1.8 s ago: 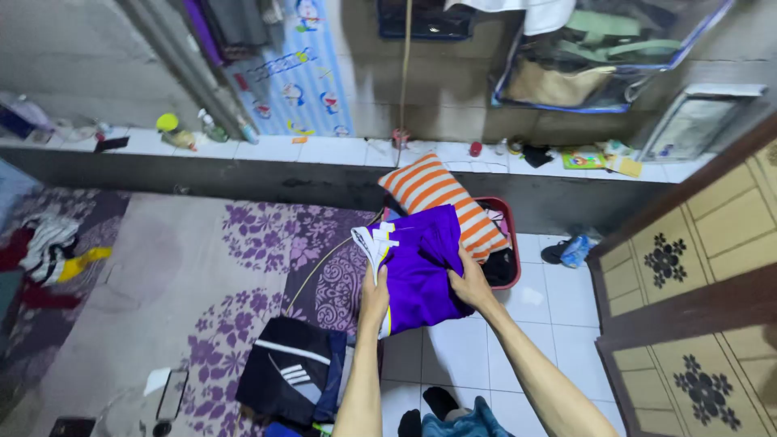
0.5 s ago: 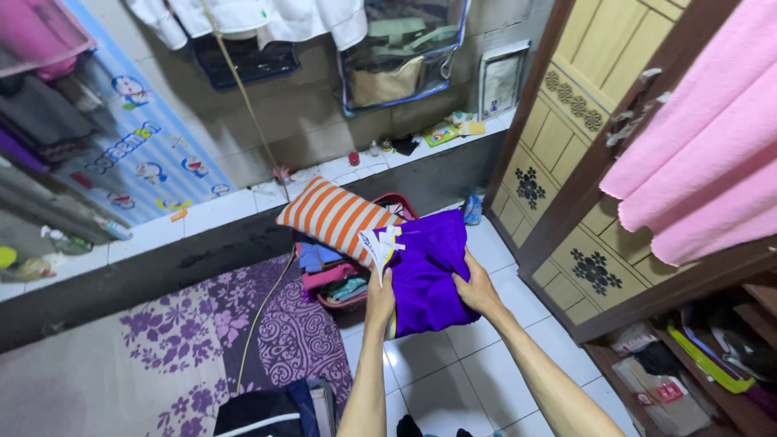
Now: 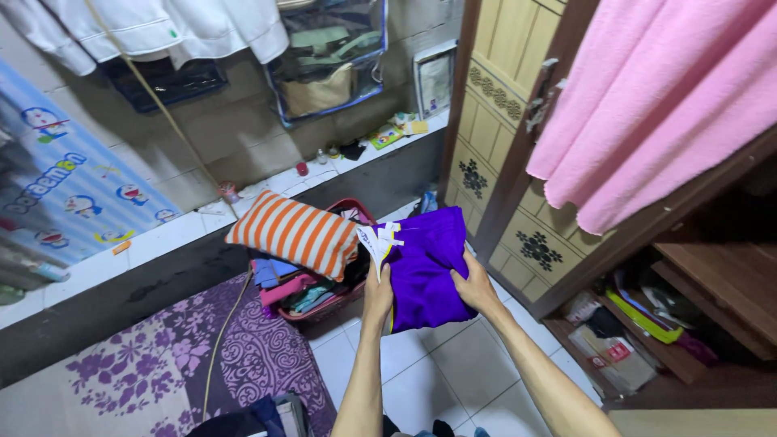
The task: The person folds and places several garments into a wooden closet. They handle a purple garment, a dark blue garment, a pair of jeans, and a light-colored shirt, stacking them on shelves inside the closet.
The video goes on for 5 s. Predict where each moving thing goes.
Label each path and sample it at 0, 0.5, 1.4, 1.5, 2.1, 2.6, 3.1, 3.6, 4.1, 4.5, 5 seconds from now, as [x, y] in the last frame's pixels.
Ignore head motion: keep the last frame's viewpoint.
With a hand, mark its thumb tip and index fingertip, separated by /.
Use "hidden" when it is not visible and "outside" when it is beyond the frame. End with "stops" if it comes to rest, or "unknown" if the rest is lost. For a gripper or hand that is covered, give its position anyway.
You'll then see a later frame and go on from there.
folded purple garment with white trim: [424, 269] [472, 272] [527, 268] [532, 268] [585, 286] [674, 300] outside outside outside outside outside
left hand: [387, 264]/[374, 245] [435, 261]/[418, 244] [496, 242]/[491, 220] [502, 241]/[499, 217] [561, 248]/[564, 223] [650, 259]/[648, 228] [763, 246]/outside outside outside outside outside
right hand: [451, 269]/[458, 239] [499, 277]/[506, 251] [552, 288]/[573, 268] [558, 291]/[580, 271] [609, 317]/[648, 305] [696, 341]/[758, 331] outside outside outside outside outside

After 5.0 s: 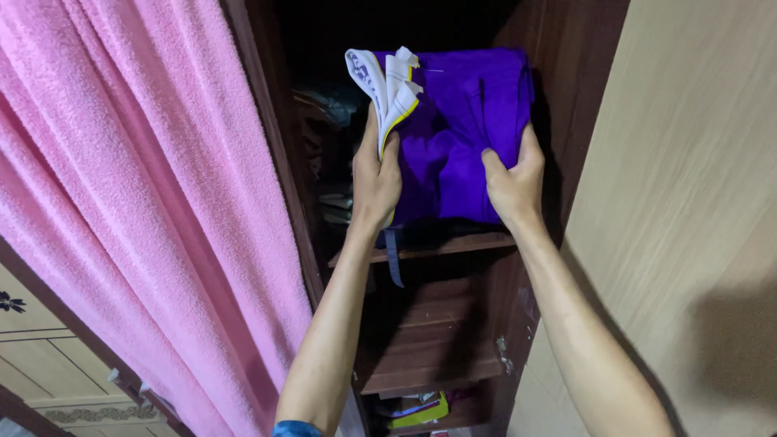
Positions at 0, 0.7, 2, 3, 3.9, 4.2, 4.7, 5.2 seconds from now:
folded purple garment with white trim: [452, 136] [422, 124] [429, 138] stops
left hand: [396, 135]/[376, 97] [375, 107]/[367, 97] [405, 125]/[387, 126] [396, 163]/[392, 147] [399, 221]/[392, 195] [413, 248]/[397, 220] [423, 309]/[402, 284] [407, 375]/[384, 347]
right hand: [486, 151]/[505, 112] [459, 112]/[479, 84] [448, 125]/[448, 118] [468, 164]/[478, 154] [483, 234]/[493, 214] [480, 261]/[488, 239] [483, 309]/[491, 283] [480, 358]/[483, 329]

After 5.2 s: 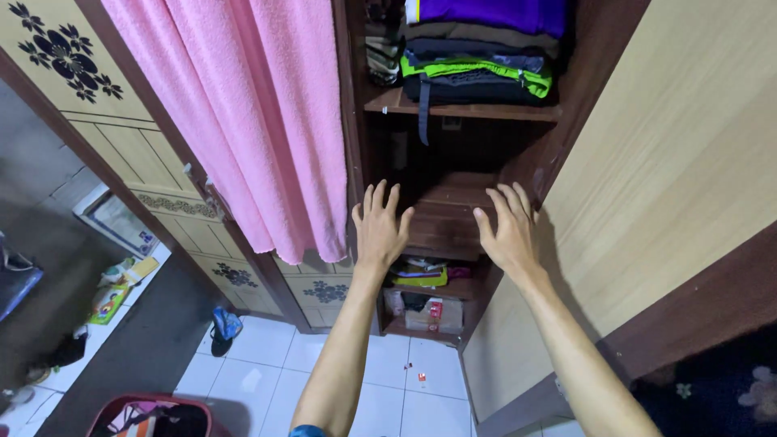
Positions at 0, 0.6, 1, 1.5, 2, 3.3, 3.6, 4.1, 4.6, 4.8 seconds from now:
left hand: [412, 209]/[397, 187] [364, 249]/[347, 228] [321, 273]/[299, 255] [271, 308]/[251, 294] [236, 331]/[213, 322] [177, 410]/[142, 425] outside outside outside outside
right hand: [477, 212]/[488, 191] [425, 249]/[432, 226] [381, 266]/[390, 242] [332, 289]/[338, 264] [288, 305]/[291, 281] [213, 359]/[205, 339] [191, 396]/[178, 376] outside outside outside

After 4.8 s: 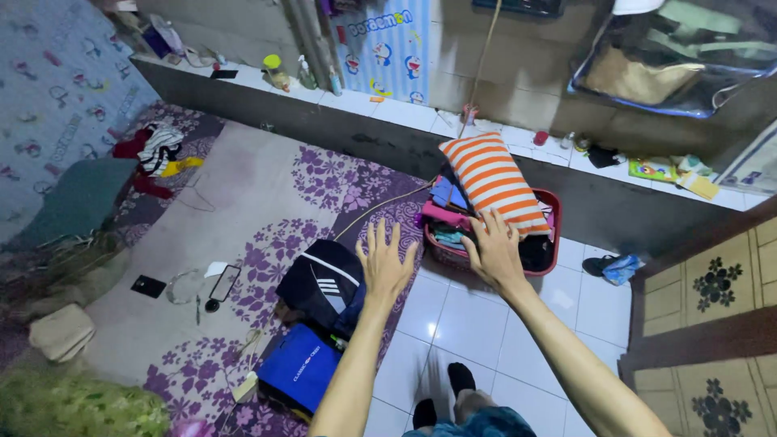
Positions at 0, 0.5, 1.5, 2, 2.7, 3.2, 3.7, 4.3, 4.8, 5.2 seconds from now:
left hand: [414, 245]/[397, 226] [383, 242]/[360, 228] [344, 279]/[317, 276] [334, 281]/[312, 282] [330, 289]/[312, 290] [331, 293]/[311, 294] [326, 292]/[303, 292] [328, 298]/[301, 306] [327, 299]/[313, 318] [326, 296]/[315, 309]
right hand: [461, 238]/[469, 218] [422, 226]/[424, 207] [374, 243]/[369, 228] [363, 248]/[360, 234] [354, 251]/[352, 240] [358, 260]/[355, 247] [355, 266]/[349, 249] [356, 266]/[357, 249] [365, 272]/[365, 259] [349, 266]/[358, 259]

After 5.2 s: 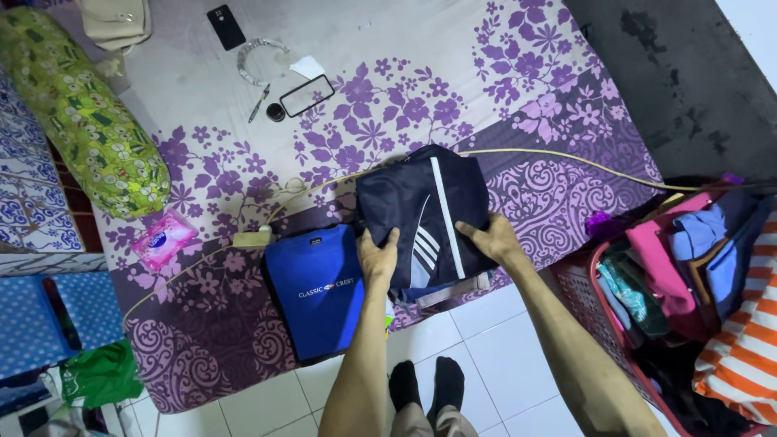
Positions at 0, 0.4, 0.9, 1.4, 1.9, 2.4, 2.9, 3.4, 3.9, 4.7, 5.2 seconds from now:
folded navy garment with white stripes: [424, 220] [432, 226] [444, 250] [440, 251] [430, 254] [431, 257] [467, 279] [550, 313] [685, 380] outside outside
left hand: [394, 227]/[371, 225] [395, 234]/[371, 241] [423, 239]/[399, 255] [404, 256]/[372, 238] [397, 261]/[380, 221] [396, 261]/[374, 222] [425, 271]/[408, 221] [491, 289]/[478, 231] [586, 327]/[586, 252] [747, 414]/outside outside
right hand: [457, 225]/[473, 219] [456, 234]/[473, 225] [480, 261]/[483, 250] [464, 250]/[487, 240] [470, 249]/[473, 204] [483, 246]/[486, 209] [529, 265]/[538, 225] [624, 301]/[643, 256] [761, 372]/outside outside outside

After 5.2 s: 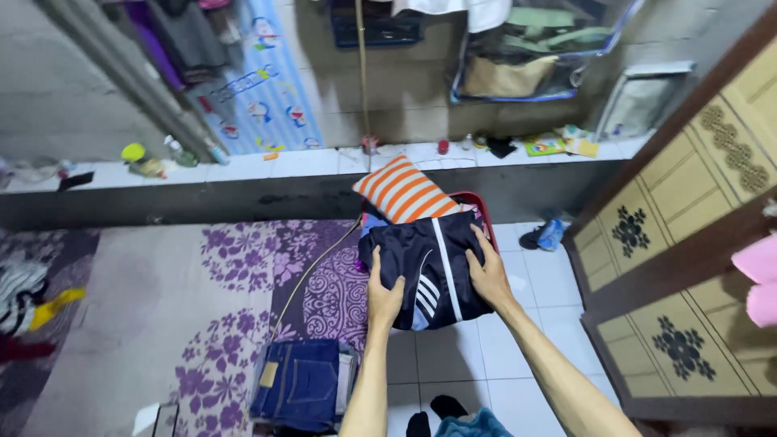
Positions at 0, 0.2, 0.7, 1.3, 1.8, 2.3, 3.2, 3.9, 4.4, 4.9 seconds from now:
folded navy garment with white stripes: [430, 269] [447, 275] [499, 290] [578, 331] [662, 381] [734, 421] outside outside outside hidden
left hand: [403, 278]/[378, 243] [422, 280]/[400, 240] [470, 286]/[453, 239] [548, 322]/[536, 266] [627, 356]/[623, 299] [690, 375]/[704, 323] outside outside outside unknown
right hand: [470, 251]/[470, 222] [492, 262]/[498, 234] [551, 289]/[564, 262] [644, 345]/[664, 318] [744, 411]/outside outside outside outside unknown

